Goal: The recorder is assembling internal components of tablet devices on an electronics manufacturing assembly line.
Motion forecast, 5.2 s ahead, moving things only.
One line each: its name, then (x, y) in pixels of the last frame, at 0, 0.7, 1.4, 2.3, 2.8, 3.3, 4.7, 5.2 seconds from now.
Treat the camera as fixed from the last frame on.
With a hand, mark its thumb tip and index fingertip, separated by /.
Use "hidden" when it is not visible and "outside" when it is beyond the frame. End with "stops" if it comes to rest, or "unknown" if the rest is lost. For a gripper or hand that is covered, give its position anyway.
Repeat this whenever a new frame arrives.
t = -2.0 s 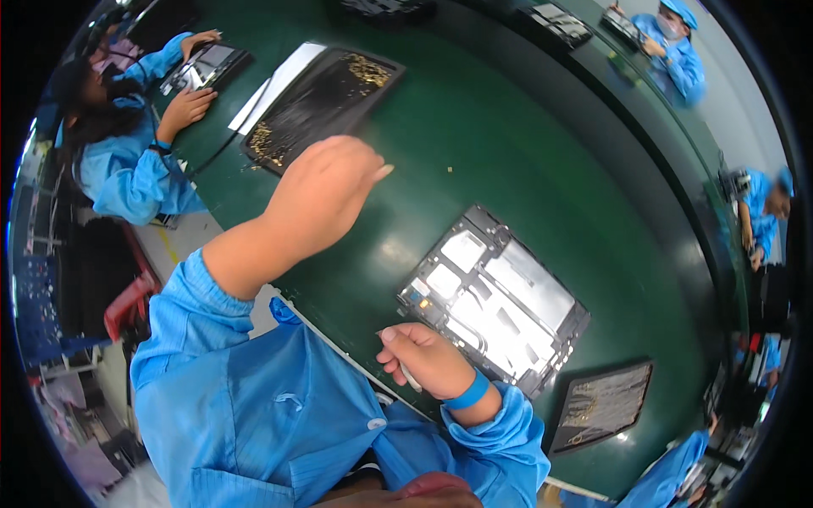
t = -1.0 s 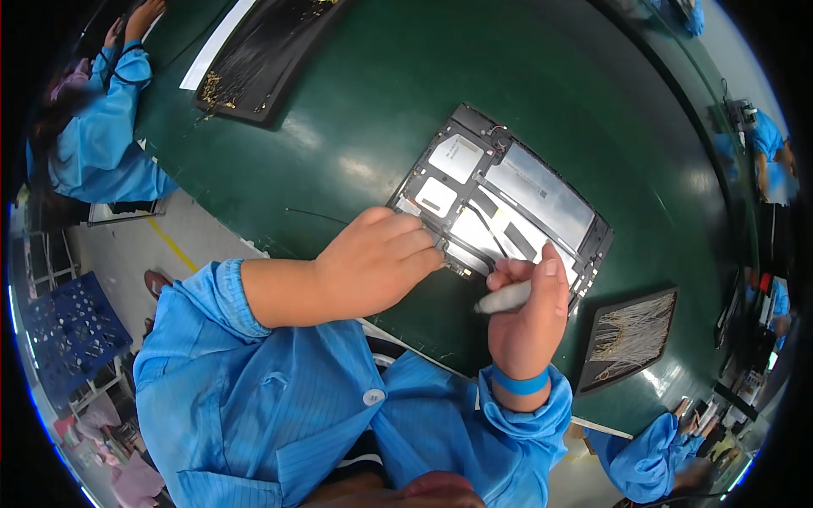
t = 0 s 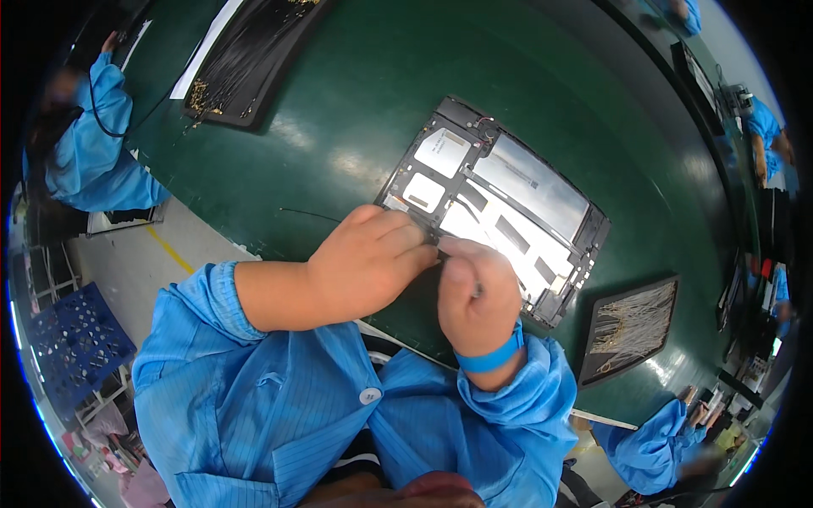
white pressing tool: (482, 267) (482, 263) (473, 263) (482, 245) (482, 247) hidden hidden (510, 343)
thin black cable: (311, 213) (310, 221) (314, 214) (325, 198) hidden hidden (469, 159) (469, 159)
left hand: (412, 267)/(429, 253) (414, 263)/(425, 250) (404, 268)/(429, 254) (365, 200)/(377, 223) (396, 291)/(401, 295) (425, 254)/(427, 264) (409, 301)/(417, 274) (454, 327)/(476, 310)
right hand: (449, 255)/(456, 241) (517, 253)/(519, 231) (497, 254)/(511, 237) (531, 215)/(509, 202) (533, 218)/(516, 202) (446, 207)/(453, 203) (636, 399)/(642, 398) (481, 341)/(491, 313)

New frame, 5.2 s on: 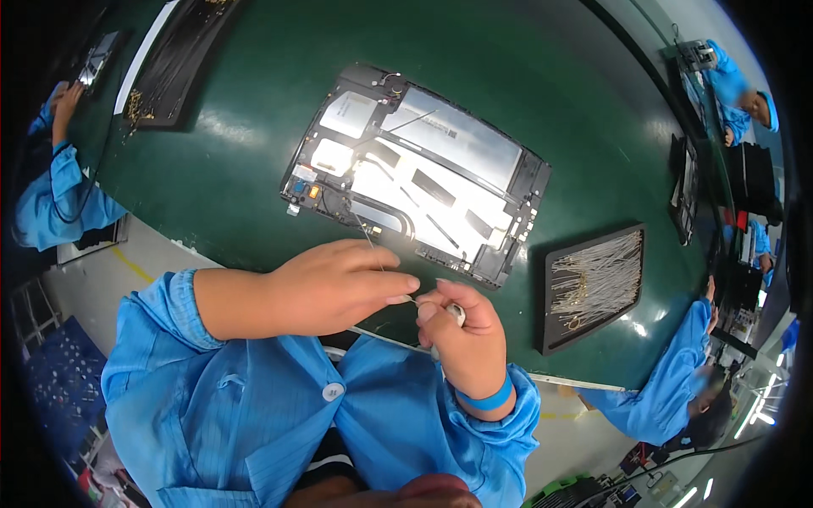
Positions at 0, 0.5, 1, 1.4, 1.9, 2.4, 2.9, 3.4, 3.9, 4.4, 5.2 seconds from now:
open tablet chassis: (417, 175) (417, 175) (417, 175) (417, 175) (417, 175) (426, 181) outside stops
white pressing tool: (455, 314) (481, 316) (489, 272) (481, 271) (458, 263) (493, 333) (509, 139) (546, 204) (516, 287) (535, 282) (543, 295)
thin gray cable: (370, 241) (354, 180) (373, 172) (402, 157) (395, 143) hidden hidden hidden hidden hidden hidden
left hand: (391, 302)/(411, 282) (415, 267)/(429, 253) (417, 264)/(429, 252) (414, 266)/(430, 252) (412, 264)/(428, 250) (304, 134)/(302, 133) (287, 86)/(294, 81) (335, 119)/(333, 108) (339, 136)/(339, 119) (324, 123)/(322, 110) (616, 147)/(579, 136)
right hand: (422, 315)/(430, 283) (500, 271)/(504, 247) (543, 277)/(549, 249) (523, 281)/(538, 254) (473, 251)/(490, 229) (505, 270)/(490, 266) (554, 91)/(557, 106) (542, 215)/(563, 201) (506, 299)/(528, 288) (523, 290)/(540, 279) (591, 346)/(590, 346)

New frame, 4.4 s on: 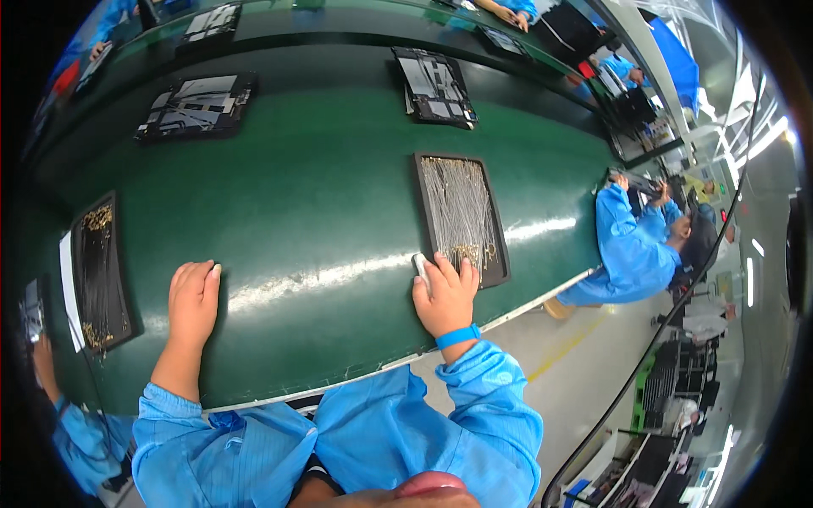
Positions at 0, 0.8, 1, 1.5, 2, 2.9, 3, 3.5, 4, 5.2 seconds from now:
open tablet chassis: (433, 86) (433, 86) (433, 86) (462, 90) (486, 160) (433, 188) stops
left hand: (215, 274)/(209, 266) (400, 136)/(379, 149) (397, 103)/(374, 123) (399, 90)/(396, 91) (397, 134)/(395, 137) (207, 270)/(196, 259) (202, 280)/(194, 268) (192, 276)/(191, 270) (175, 89)/(224, 85) (235, 382)/(248, 386)
right hand: (420, 281)/(425, 264) (526, 271)/(528, 272) (524, 276)/(527, 276) (525, 285)/(528, 283) (522, 271)/(523, 269) (498, 30)/(490, 16) outside unknown

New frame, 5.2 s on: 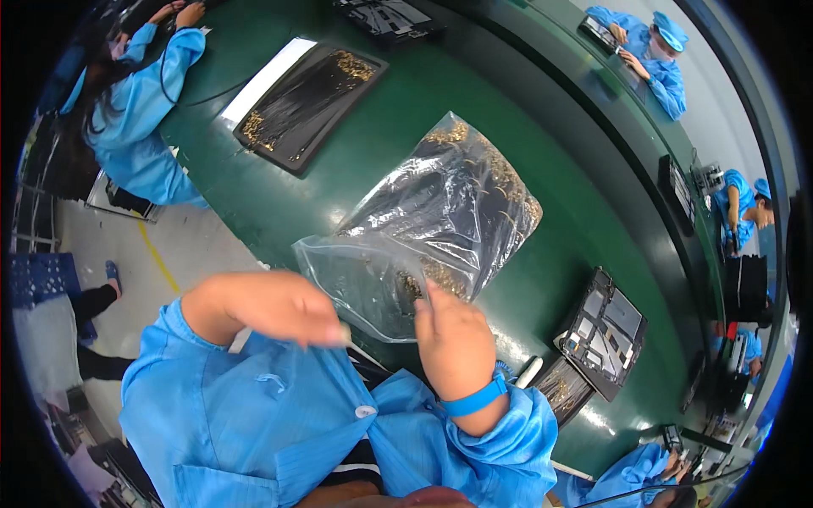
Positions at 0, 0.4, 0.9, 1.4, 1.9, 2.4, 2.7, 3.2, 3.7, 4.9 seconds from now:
clear bag of black cables: (432, 229) (434, 234) (454, 238) (441, 240) (431, 236) (439, 234) (431, 237) (429, 228) (434, 235) (446, 230)
bundle of black cables: hidden hidden hidden (403, 250) (353, 329) (283, 219) (284, 163) (311, 97) stops
left hand: (336, 302)/(333, 309) (416, 210)/(410, 199) (433, 176)/(421, 173) (445, 203)/(425, 231) (378, 347)/(369, 342) (272, 251)/(305, 237) (313, 135)/(299, 144) (304, 95)/(297, 98) (431, 201)/(433, 225) (453, 167)/(431, 173)
right hand: (429, 300)/(438, 285) (409, 326)/(417, 313) (392, 338)/(399, 322) (405, 330)/(412, 313) (488, 284)/(481, 269) (499, 270)/(489, 258) (480, 288)/(473, 273) (463, 311)/(462, 296) (484, 286)/(490, 281) (477, 286)/(480, 282)

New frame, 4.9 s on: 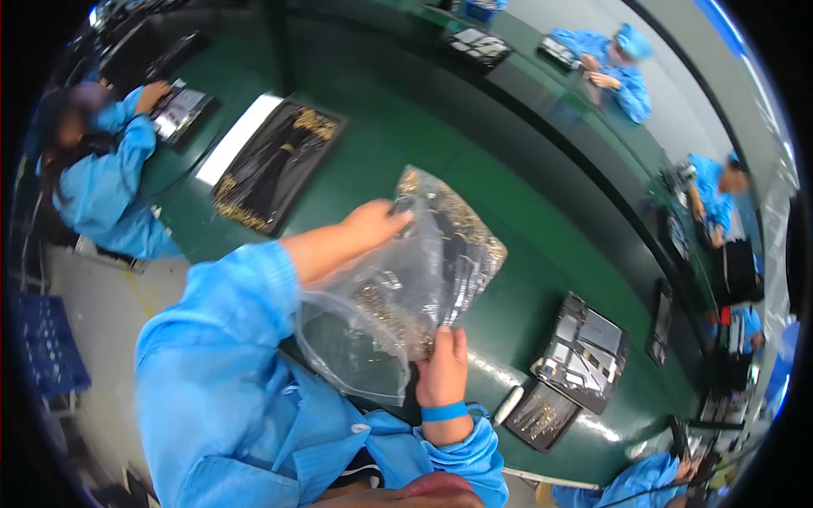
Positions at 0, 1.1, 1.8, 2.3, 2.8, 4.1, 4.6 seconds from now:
clear bag of black cables: (409, 279) (720, 189) hidden hidden hidden hidden hidden
clear bag of gray cables: hidden hidden hidden hidden (551, 422) (386, 338) (398, 338)
left hand: (411, 217)/(392, 223) (717, 103)/(729, 83) (502, 176)/(475, 178) (582, 237)/(550, 226) (556, 322)/(564, 325) (395, 331)/(397, 303) (413, 263)/(391, 251)

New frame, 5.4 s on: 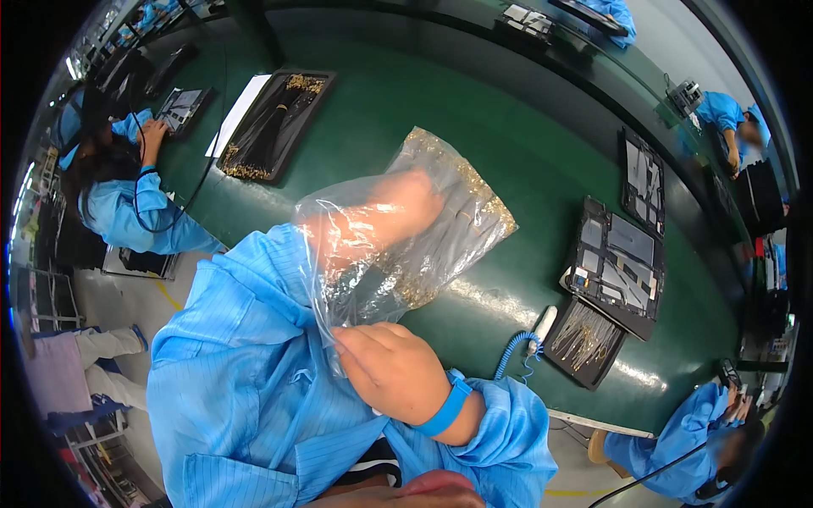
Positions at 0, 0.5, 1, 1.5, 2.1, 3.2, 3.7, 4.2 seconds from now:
clear bag of gray cables: (406, 235) (418, 236) (420, 242) (398, 240) (385, 238) (402, 240) (429, 256) (507, 257)
bundle of gray cables: hidden hidden (418, 238) (347, 277) (247, 244) (279, 129) stops
left hand: (436, 196)/(418, 185) (460, 221)/(431, 203) (463, 229)/(435, 210) (386, 272)/(375, 267) (260, 251)/(269, 252) (395, 193)/(384, 204) (412, 257)/(423, 265) (472, 284)/(492, 262)
right hand: (345, 355)/(339, 331) (350, 353)/(346, 330) (353, 356)/(349, 333) (399, 331)/(402, 311) (454, 300)/(457, 281) (457, 273)/(447, 265) (462, 276)/(444, 268) (482, 309)/(503, 273)

